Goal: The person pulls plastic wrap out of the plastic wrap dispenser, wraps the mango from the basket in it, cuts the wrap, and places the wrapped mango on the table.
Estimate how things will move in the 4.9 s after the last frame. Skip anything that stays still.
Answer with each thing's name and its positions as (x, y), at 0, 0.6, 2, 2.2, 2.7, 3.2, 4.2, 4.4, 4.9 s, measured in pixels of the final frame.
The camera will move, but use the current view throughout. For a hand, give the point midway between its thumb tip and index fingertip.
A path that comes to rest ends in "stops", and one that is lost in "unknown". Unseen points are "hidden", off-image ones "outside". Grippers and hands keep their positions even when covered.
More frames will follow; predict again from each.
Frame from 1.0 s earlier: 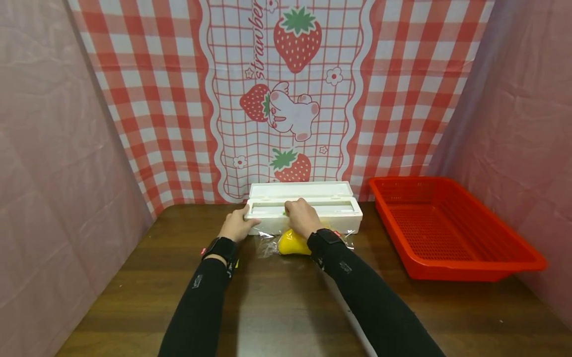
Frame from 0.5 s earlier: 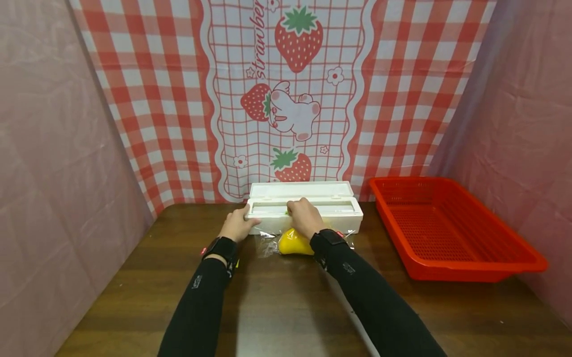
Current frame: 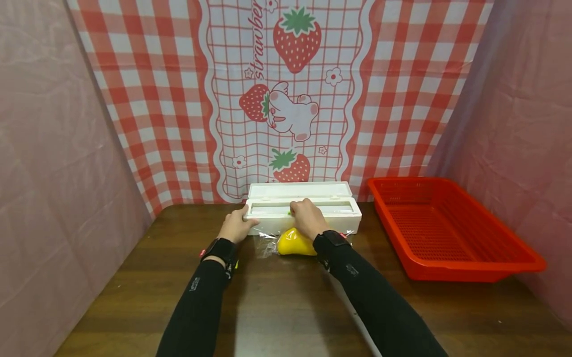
green cutter slider: (290, 213) (295, 213) (299, 213) (299, 213) (301, 213) (303, 213) (311, 212) stops
right hand: (302, 216) (306, 216) (310, 216) (311, 216) (310, 214) (311, 214) (321, 215) stops

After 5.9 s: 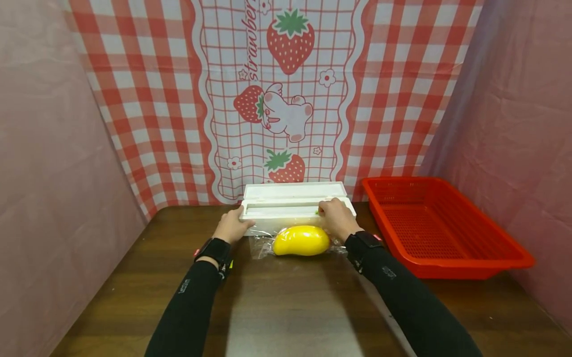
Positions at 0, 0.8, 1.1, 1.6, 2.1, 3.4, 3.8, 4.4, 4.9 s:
right hand: (327, 217) (333, 215) (334, 215) (332, 214) (336, 213) (353, 211) (353, 212) (354, 216) (338, 211)

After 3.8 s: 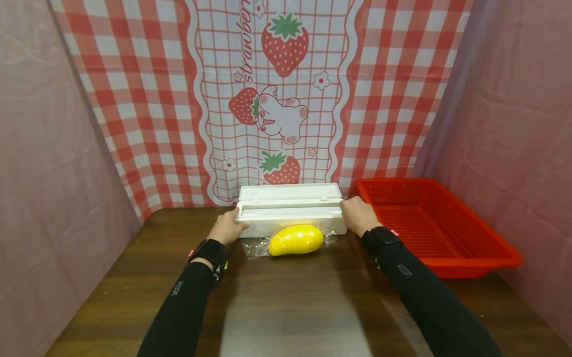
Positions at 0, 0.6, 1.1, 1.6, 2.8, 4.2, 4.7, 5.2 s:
yellow mango: (297, 240) (297, 240) (297, 240) (297, 239) (298, 245) (297, 254) (296, 247) (297, 242)
clear plastic wrap sheet: (264, 246) (264, 246) (264, 246) (293, 239) (295, 245) (294, 254) (293, 247) (293, 241)
left hand: (250, 213) (247, 218) (257, 209) (297, 229) (299, 245) (300, 252) (299, 245) (289, 224)
right hand: (348, 212) (348, 216) (333, 212) (311, 226) (308, 242) (304, 254) (305, 247) (307, 243)

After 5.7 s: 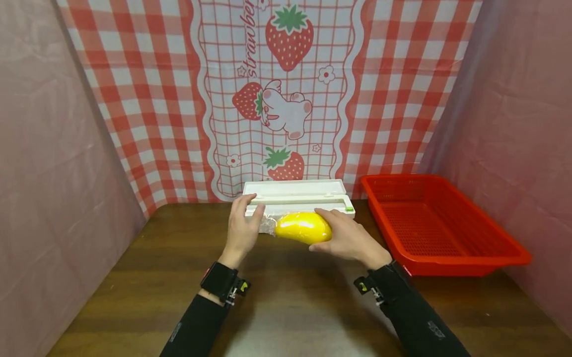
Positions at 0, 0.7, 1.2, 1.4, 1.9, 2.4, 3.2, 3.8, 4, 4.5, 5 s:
yellow mango: (303, 227) (302, 219) (298, 219) (297, 221) (293, 226) (291, 231) (294, 232) (297, 236) (298, 238) stops
clear plastic wrap sheet: (288, 225) (284, 212) (280, 209) (281, 212) (286, 222) (284, 226) (288, 228) (293, 236) (295, 237) (299, 239) (299, 241)
left hand: (266, 200) (247, 194) (261, 197) (271, 199) (277, 200) (282, 201) (296, 213) (305, 238) (304, 241) stops
right hand: (316, 229) (312, 222) (309, 223) (306, 225) (301, 230) (300, 235) (303, 238) (303, 240) stops

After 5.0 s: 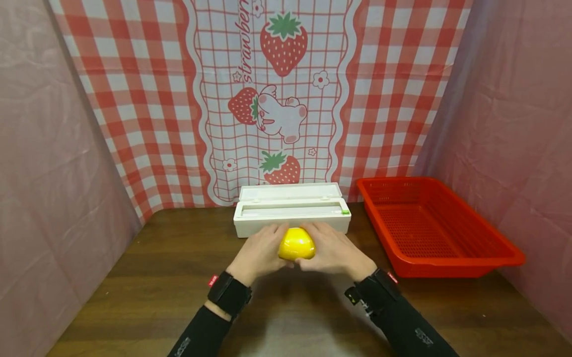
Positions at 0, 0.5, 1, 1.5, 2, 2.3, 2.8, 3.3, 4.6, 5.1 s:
yellow mango: (295, 244) (296, 245) (296, 240) (286, 225) (280, 216) (284, 218) (290, 222) (296, 225) (300, 232) (300, 237)
clear plastic wrap sheet: (295, 244) (296, 245) (298, 240) (300, 221) (296, 207) (298, 209) (306, 213) (309, 217) (309, 226) (302, 236)
left hand: (297, 246) (299, 247) (298, 242) (281, 229) (279, 224) (286, 228) (291, 232) (294, 234) (295, 238) (294, 240)
right hand: (302, 246) (300, 247) (301, 238) (328, 205) (322, 212) (313, 218) (309, 219) (308, 218) (310, 221) (309, 224)

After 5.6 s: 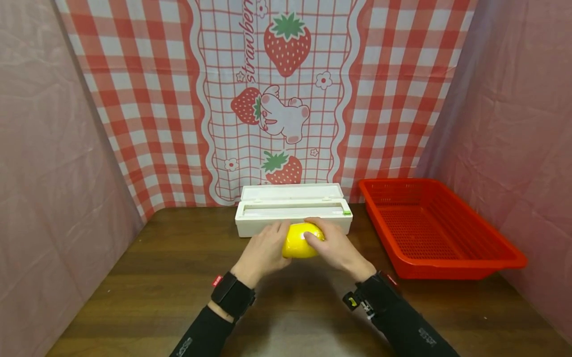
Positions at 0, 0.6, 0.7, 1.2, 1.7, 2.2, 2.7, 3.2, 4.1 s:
yellow mango: (301, 240) (300, 245) (301, 245) (301, 244) (300, 237) (300, 237) (299, 245) (299, 253) hidden
clear plastic wrap sheet: (302, 240) (300, 245) (301, 245) (301, 244) (297, 236) (297, 237) (297, 245) (297, 253) hidden
right hand: (308, 229) (306, 233) (308, 234) (309, 233) (308, 226) (307, 238) (305, 247) (305, 254) unknown

